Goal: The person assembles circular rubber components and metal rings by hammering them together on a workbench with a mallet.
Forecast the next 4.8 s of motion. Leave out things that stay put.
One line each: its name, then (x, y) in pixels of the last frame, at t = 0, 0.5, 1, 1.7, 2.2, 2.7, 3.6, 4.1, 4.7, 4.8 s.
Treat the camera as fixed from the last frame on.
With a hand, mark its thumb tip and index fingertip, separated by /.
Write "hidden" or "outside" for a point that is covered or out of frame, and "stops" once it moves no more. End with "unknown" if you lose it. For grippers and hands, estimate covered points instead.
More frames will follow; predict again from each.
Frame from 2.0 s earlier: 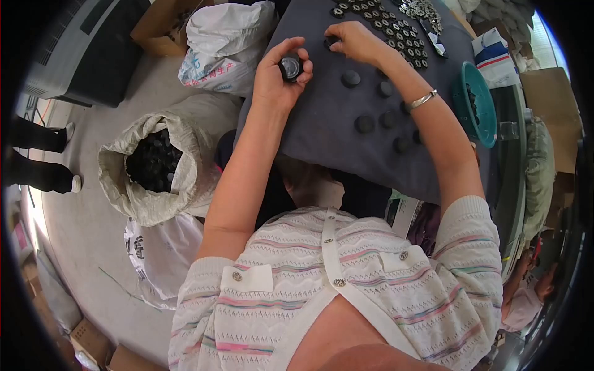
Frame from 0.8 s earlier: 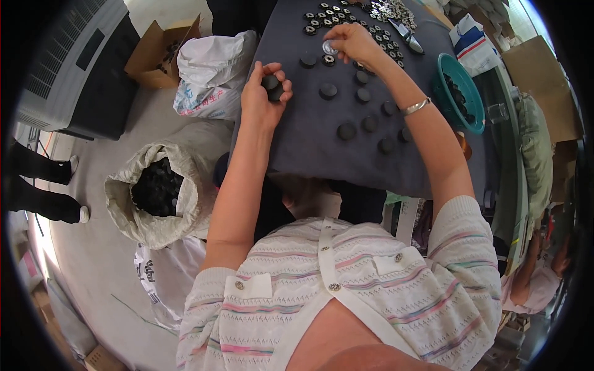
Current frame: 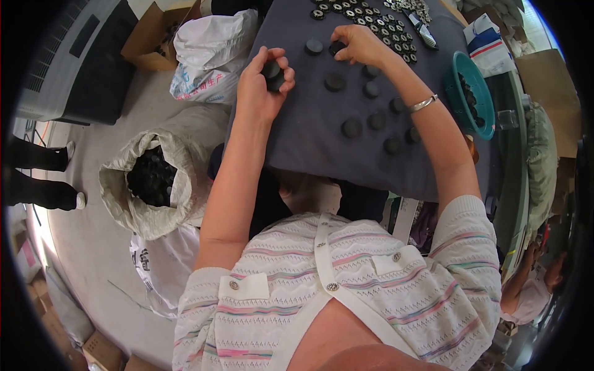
orange-headed mallet with wooden handle: (471, 151) (471, 151) (461, 179) (430, 117) (380, 68) (373, 71) (359, 56) (381, 110) (425, 94) (424, 91)
right hand: (336, 55)/(333, 39) (330, 56)/(334, 43) (467, 144)/(477, 147) (412, 110)/(412, 77) (368, 65)/(369, 32) (365, 70)/(367, 37) (340, 58)/(342, 23) (372, 107)/(376, 68) (402, 88)/(418, 51) (407, 84)/(419, 53)

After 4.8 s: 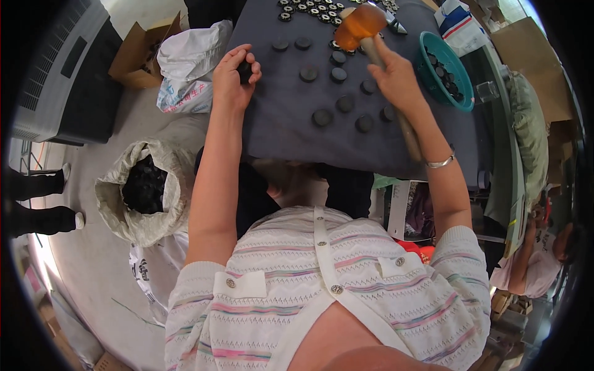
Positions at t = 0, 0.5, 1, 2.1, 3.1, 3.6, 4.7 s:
orange-headed mallet with wooden handle: (380, 63) (369, 68) (368, 90) (394, 109) (423, 99) (419, 105) (414, 136)
right hand: (369, 65)/(376, 34) (362, 71)/(365, 41) (360, 97)/(365, 66) (388, 108)/(395, 78) (411, 101)/(419, 79) (414, 104)/(422, 80) (406, 134)/(416, 105)

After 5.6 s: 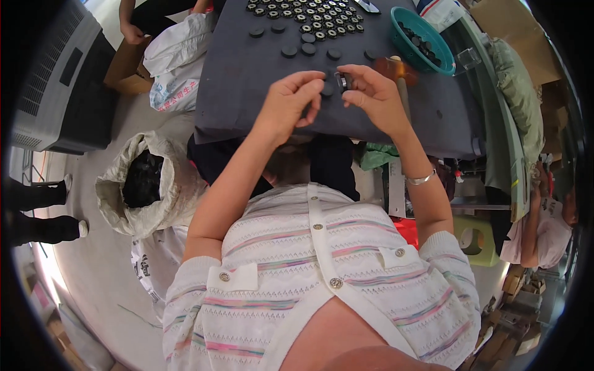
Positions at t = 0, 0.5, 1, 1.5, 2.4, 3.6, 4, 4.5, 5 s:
black round cap: (276, 88) (324, 123) (284, 109) (308, 121) (267, 55) (255, 54) (259, 54) stops
black round cap: (344, 83) (343, 101) (448, 92) (362, 88) outside outside stops
black wheel with metal bearing: (340, 83) (335, 99) (286, 85) (322, 97) (270, 38) (258, 35) (263, 36) (264, 34) (269, 33)
left hand: (318, 81)/(323, 79) (334, 95)/(343, 100) (288, 77)/(309, 85) (312, 94)/(336, 90) (266, 32)/(275, 35) (249, 30)/(263, 32) (253, 30)/(268, 33) (256, 27)/(269, 31) (256, 28)/(277, 27)
right hand: (346, 94)/(340, 72) (336, 115)/(340, 89) (418, 86)/(404, 74) (375, 81)/(352, 74) outside (410, 43)/(409, 38) (408, 46)/(409, 43) (406, 42)/(406, 42) (404, 40)/(403, 35)

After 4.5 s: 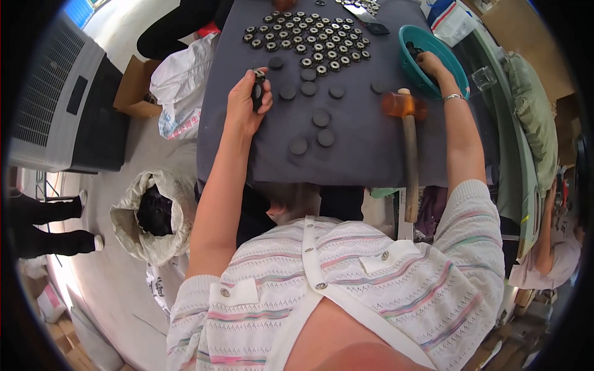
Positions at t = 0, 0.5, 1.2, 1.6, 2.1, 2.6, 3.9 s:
black round cap: (257, 96) (257, 98) (263, 118) (283, 154) (314, 174) (317, 185) (318, 124)
black wheel with metal bearing: (259, 75) (263, 76) (269, 97) (297, 127) (330, 148) (335, 163) (369, 120)
black round cap: hidden hidden hidden (357, 125) (341, 148) (341, 163) (373, 119)
left hand: (249, 69)/(265, 70) (247, 72)/(272, 68) (251, 93)/(284, 90) (288, 124)/(312, 120) (328, 147)/(335, 154) (336, 158)/(340, 169) (326, 97)/(334, 94)
right hand: (417, 63)/(417, 62) (415, 62)/(414, 55) (358, 133)/(355, 121) (357, 138)/(349, 124) (341, 162)/(337, 136) (341, 177)/(336, 154) (367, 131)/(367, 111)

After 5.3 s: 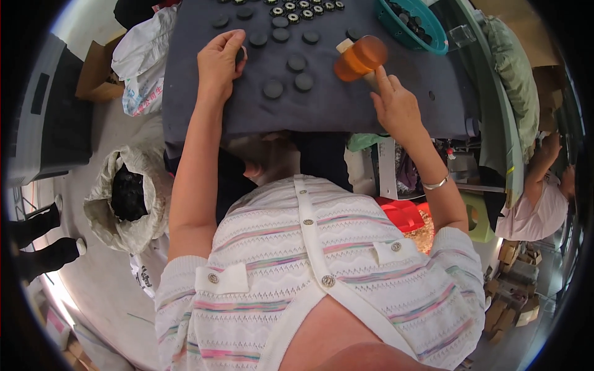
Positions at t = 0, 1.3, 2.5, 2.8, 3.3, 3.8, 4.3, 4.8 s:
orange-headed mallet with wooden handle: (376, 83) (373, 69) (377, 88) (365, 108) (344, 107) (280, 103) (313, 15) (279, 13)
black round cap: (239, 56) (227, 53) hidden hidden hidden hidden hidden hidden
black round cap: (303, 83) (303, 83) (313, 87) stops
left hand: (243, 32)/(245, 32) (223, 31)/(234, 38) (321, 99)/(316, 91) (260, 69)/(258, 62) (219, 55)/(222, 54) stops
right hand: (375, 97)/(380, 65) (362, 75)/(370, 41) (358, 71)/(366, 38) (354, 105)/(357, 74) (349, 101)/(351, 66) (313, 95)/(308, 59) (331, 33)/outside (301, 39)/(299, 7)

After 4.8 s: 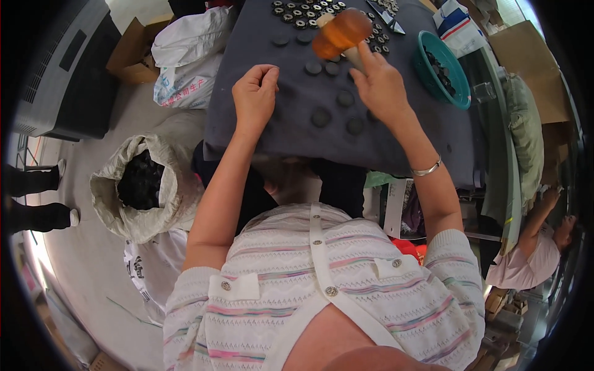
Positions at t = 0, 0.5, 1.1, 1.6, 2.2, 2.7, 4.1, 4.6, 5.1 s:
orange-headed mallet with wooden handle: (362, 62) (317, 43) (418, 96) (334, 40) (360, 62) (383, 79) (432, 132) stops
left hand: (275, 70)/(278, 73) (276, 72)/(278, 75) (271, 69)/(275, 71) (274, 70)/(276, 73) (275, 70)/(278, 73) (274, 69)/(276, 72) (320, 123)/(314, 103) (321, 124)/(317, 108) (318, 119)/(308, 103)
right hand: (352, 79)/(356, 48) (313, 51)/(316, 27) (411, 99)/(418, 82) (329, 41)/(334, 23) (355, 67)/(359, 41) (373, 82)/(379, 59) (380, 106)/(380, 97) (347, 135)/(348, 121) (336, 102)/(336, 87)

